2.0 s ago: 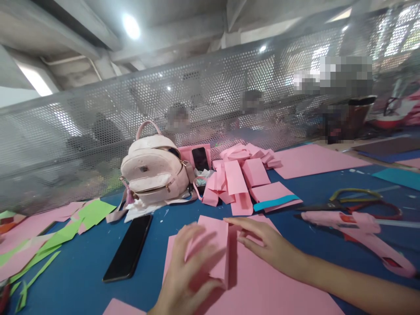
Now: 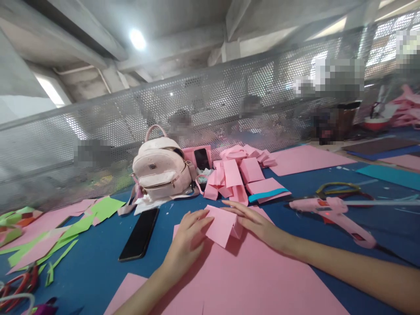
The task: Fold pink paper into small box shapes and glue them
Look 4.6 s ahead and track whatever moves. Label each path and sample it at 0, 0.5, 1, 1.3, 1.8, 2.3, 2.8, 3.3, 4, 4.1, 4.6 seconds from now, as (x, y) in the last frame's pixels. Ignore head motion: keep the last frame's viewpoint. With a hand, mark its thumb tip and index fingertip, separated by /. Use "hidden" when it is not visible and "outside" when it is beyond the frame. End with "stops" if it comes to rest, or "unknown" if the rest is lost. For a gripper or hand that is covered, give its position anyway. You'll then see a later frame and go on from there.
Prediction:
folded pink paper piece: (222, 227) (221, 236) (225, 249) (225, 254) (229, 257) (231, 257) (230, 256) (224, 239) (227, 255) (228, 252) (215, 228)
left hand: (202, 237)/(214, 219) (207, 220)/(212, 222) (214, 238)/(214, 227) (216, 241)/(204, 247) (215, 239)/(217, 244) (218, 245)/(211, 247) (219, 249)/(214, 249) (214, 253)/(220, 211) (228, 283)/(206, 203) (224, 272)/(207, 206) (229, 251)/(192, 200)
right hand: (234, 216)/(223, 201) (232, 213)/(229, 221) (231, 229)/(249, 228) (231, 237)/(244, 236) (233, 231)/(232, 241) (234, 235)/(248, 235) (247, 235)/(237, 240) (234, 220)/(234, 222) (236, 228)/(233, 233) (234, 226)/(236, 230) (231, 244)/(233, 242)

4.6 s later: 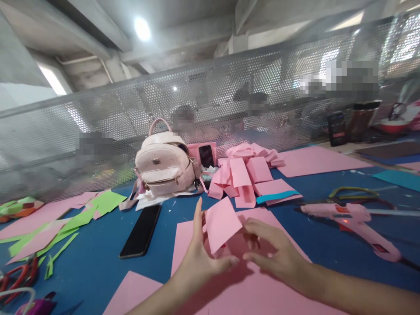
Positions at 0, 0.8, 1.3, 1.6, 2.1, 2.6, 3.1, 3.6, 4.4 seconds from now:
folded pink paper piece: (223, 232) (231, 238) (227, 249) (230, 255) (239, 265) (244, 260) (242, 256) (245, 258) (245, 280)
left hand: (239, 258)/(198, 200) (246, 284)/(210, 204) (231, 268)/(211, 205) (225, 261)/(214, 209) (241, 271)/(218, 216) (233, 262)/(218, 213) (226, 262)/(223, 205) (228, 255)/(246, 244) (225, 263)/(221, 269)
right hand: (242, 252)/(243, 248) (247, 228)/(248, 220) (247, 248)/(231, 226) (242, 271)/(227, 233) (258, 276)/(221, 233) (244, 273)/(226, 233) (244, 265)/(229, 230) (241, 221)/(242, 215) (250, 259)/(249, 256)

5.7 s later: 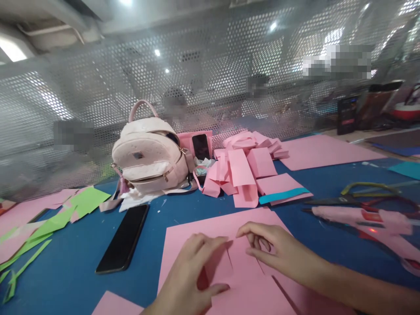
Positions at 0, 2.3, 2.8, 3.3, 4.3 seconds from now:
folded pink paper piece: (244, 287) (245, 302) (250, 299) (256, 296) (244, 277)
right hand: (247, 247)/(237, 239) (239, 260)/(236, 268) (239, 261)/(236, 269) (242, 258)/(236, 269) (239, 255)/(237, 261)

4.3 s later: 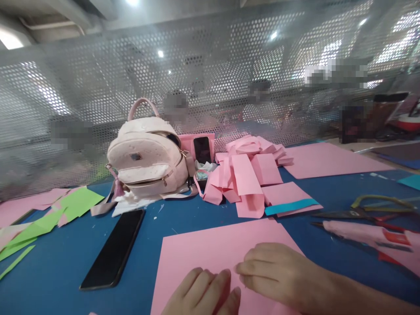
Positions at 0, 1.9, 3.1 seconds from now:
folded pink paper piece: (253, 305) (257, 307) outside
right hand: (247, 278)/(242, 283) (263, 276)/(269, 292) (255, 292)/(252, 302)

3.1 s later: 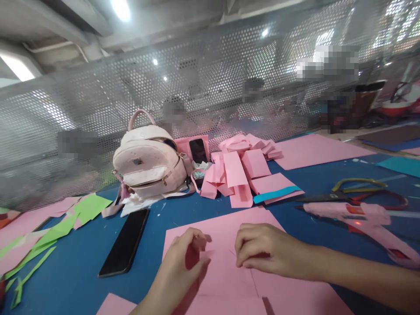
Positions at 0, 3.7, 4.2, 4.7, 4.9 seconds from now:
folded pink paper piece: (226, 285) (219, 267) (221, 269) (223, 272) (220, 294)
left hand: (204, 253)/(205, 247) (213, 260)/(214, 260) unknown

